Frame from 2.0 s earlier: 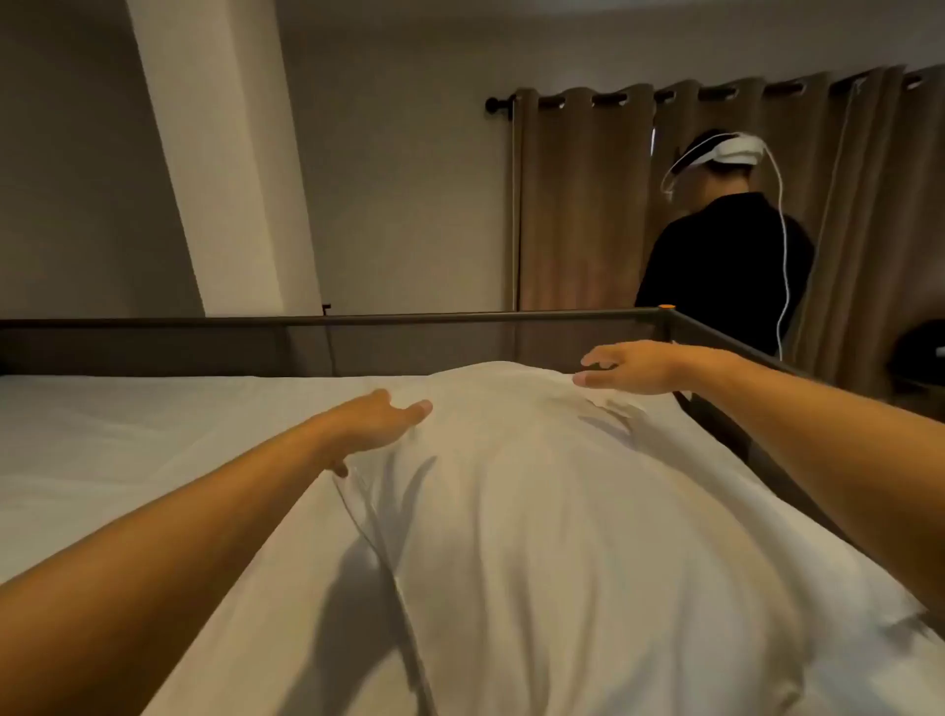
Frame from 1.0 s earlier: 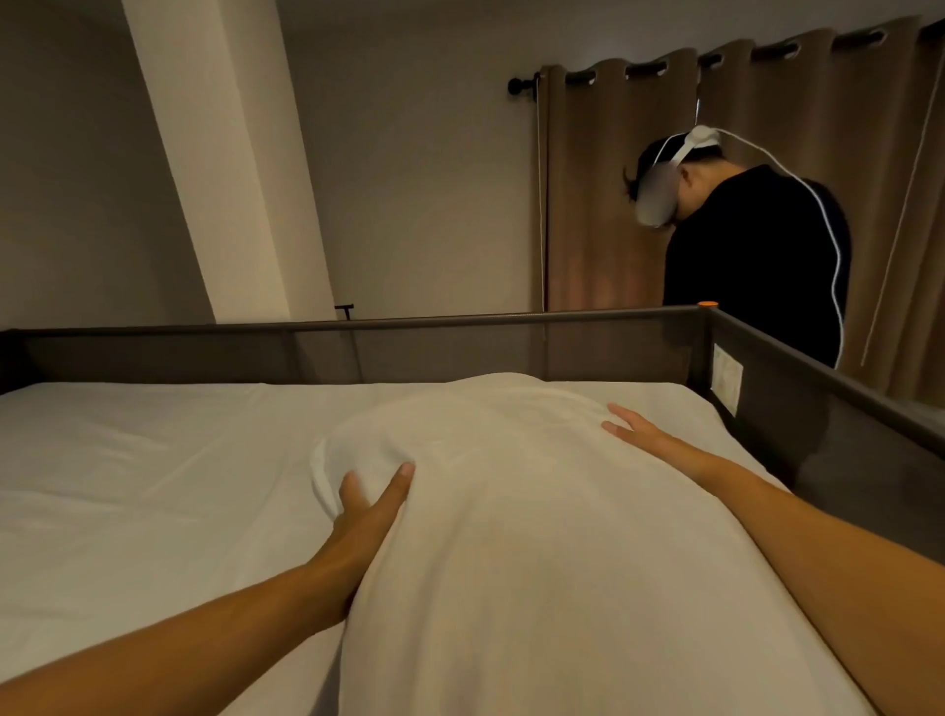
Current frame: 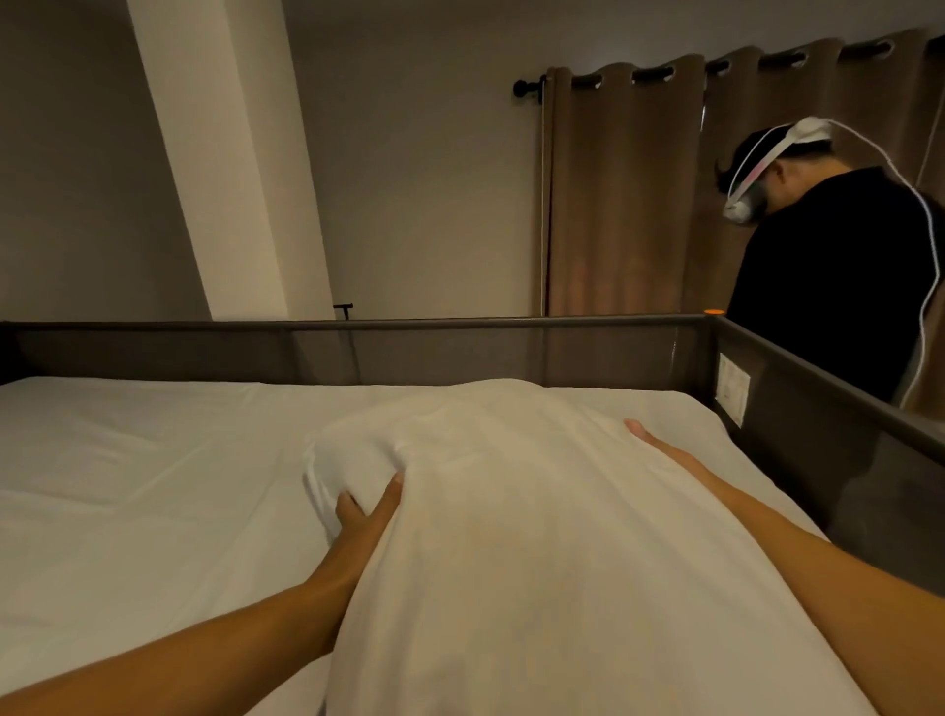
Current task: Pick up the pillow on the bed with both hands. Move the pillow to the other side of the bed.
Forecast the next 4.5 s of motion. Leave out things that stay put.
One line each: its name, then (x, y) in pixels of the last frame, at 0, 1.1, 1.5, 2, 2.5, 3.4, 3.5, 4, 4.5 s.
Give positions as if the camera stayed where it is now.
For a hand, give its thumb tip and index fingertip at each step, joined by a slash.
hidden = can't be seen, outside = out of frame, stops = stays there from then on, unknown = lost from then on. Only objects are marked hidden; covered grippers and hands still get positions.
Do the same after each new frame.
white pillow: (546, 554) (490, 568) (468, 532) outside hidden hidden hidden hidden hidden
left hand: (397, 465)/(341, 478) (403, 499)/(391, 445) (391, 453)/(380, 380) outside unknown
right hand: (643, 418)/(638, 421) (526, 467)/(515, 429) (513, 431)/(489, 381) (240, 50)/outside unknown

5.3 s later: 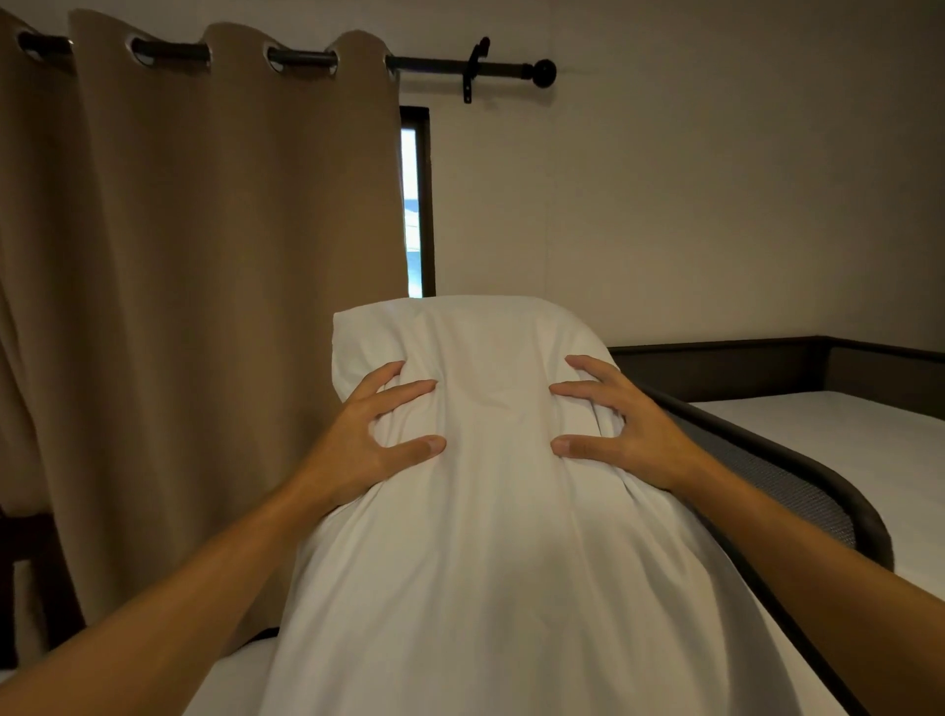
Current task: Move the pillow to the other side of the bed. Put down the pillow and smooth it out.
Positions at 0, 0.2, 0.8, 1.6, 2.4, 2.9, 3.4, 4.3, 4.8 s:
white pillow: (509, 539) (516, 520) (544, 472) (497, 388) (542, 342) (623, 279) (693, 282) (728, 354) (732, 384)
left hand: (441, 444)/(434, 380) (454, 432)/(445, 375) (489, 394)/(482, 349) (464, 338)/(466, 308) (508, 285)/(510, 255) (587, 222)/(588, 189) (674, 217)/(680, 184) (733, 290)/(748, 268) (742, 336)/(761, 324)
right hand: (557, 448)/(549, 390) (560, 435)/(551, 384) (586, 401)/(580, 358) (527, 338)/(532, 309) (565, 280)/(571, 254) (648, 217)/(658, 186) (731, 219)/(751, 185) (769, 294)/(792, 279) (774, 340)/(802, 339)

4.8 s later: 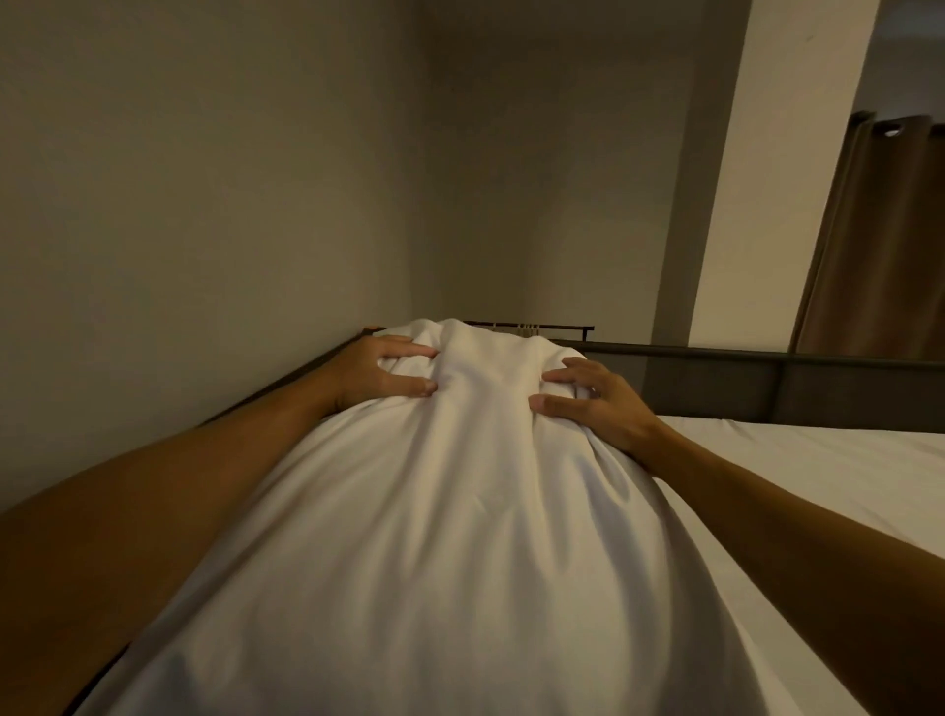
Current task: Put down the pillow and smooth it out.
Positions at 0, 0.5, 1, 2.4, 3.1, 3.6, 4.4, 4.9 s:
white pillow: (458, 517) (446, 533) (407, 527) (402, 552) (391, 538) (394, 537) (400, 536) (387, 553)
left hand: (437, 391)/(443, 352) (426, 435)/(429, 404) (387, 402)/(392, 377) (382, 436)/(382, 425) (372, 423)/(379, 400) (356, 435)/(364, 418) (398, 419)/(406, 403) (379, 428)/(391, 403)
right hand: (531, 398)/(536, 375) (507, 439)/(519, 420) (473, 411)/(490, 399) (480, 460)/(494, 444) (460, 437)/(482, 423) (471, 457)/(497, 447) (446, 420)/(455, 422) (450, 428)/(470, 410)

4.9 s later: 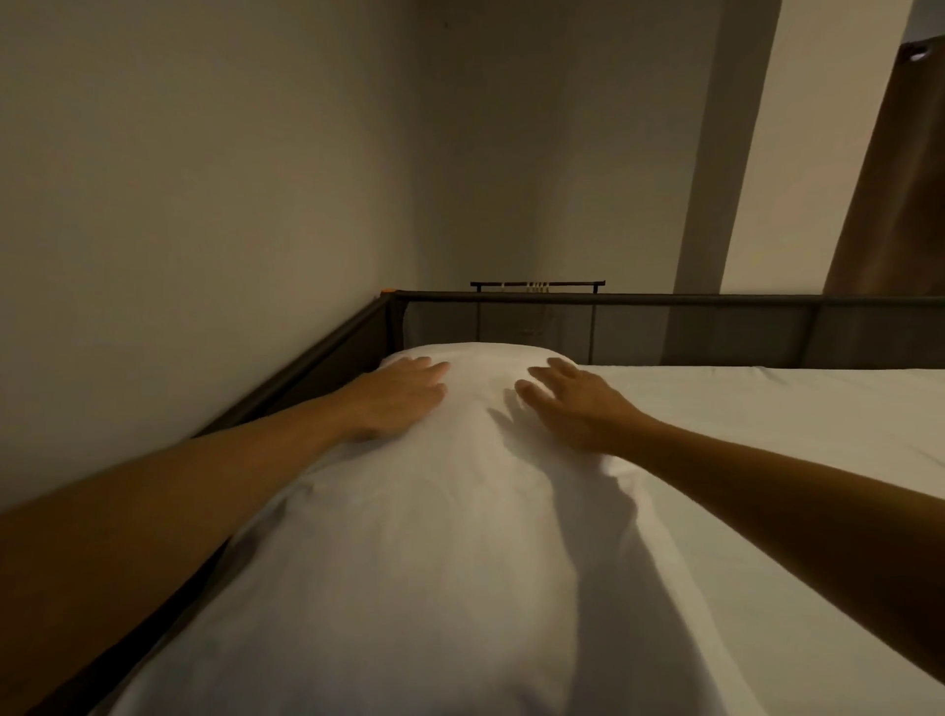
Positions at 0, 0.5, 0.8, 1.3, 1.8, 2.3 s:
white pillow: (458, 517) (454, 539) (457, 545) (466, 541) (462, 539) (457, 516)
left hand: (438, 390)/(443, 364) (402, 431)/(403, 395) (461, 498)/(470, 439) (449, 491)/(450, 429) (423, 423)/(423, 382) (389, 401)/(387, 383)
right hand: (517, 385)/(527, 367) (556, 441)/(566, 443) (497, 520)/(504, 447) (556, 488)/(558, 424) (553, 422)/(567, 396) (571, 402)/(585, 409)

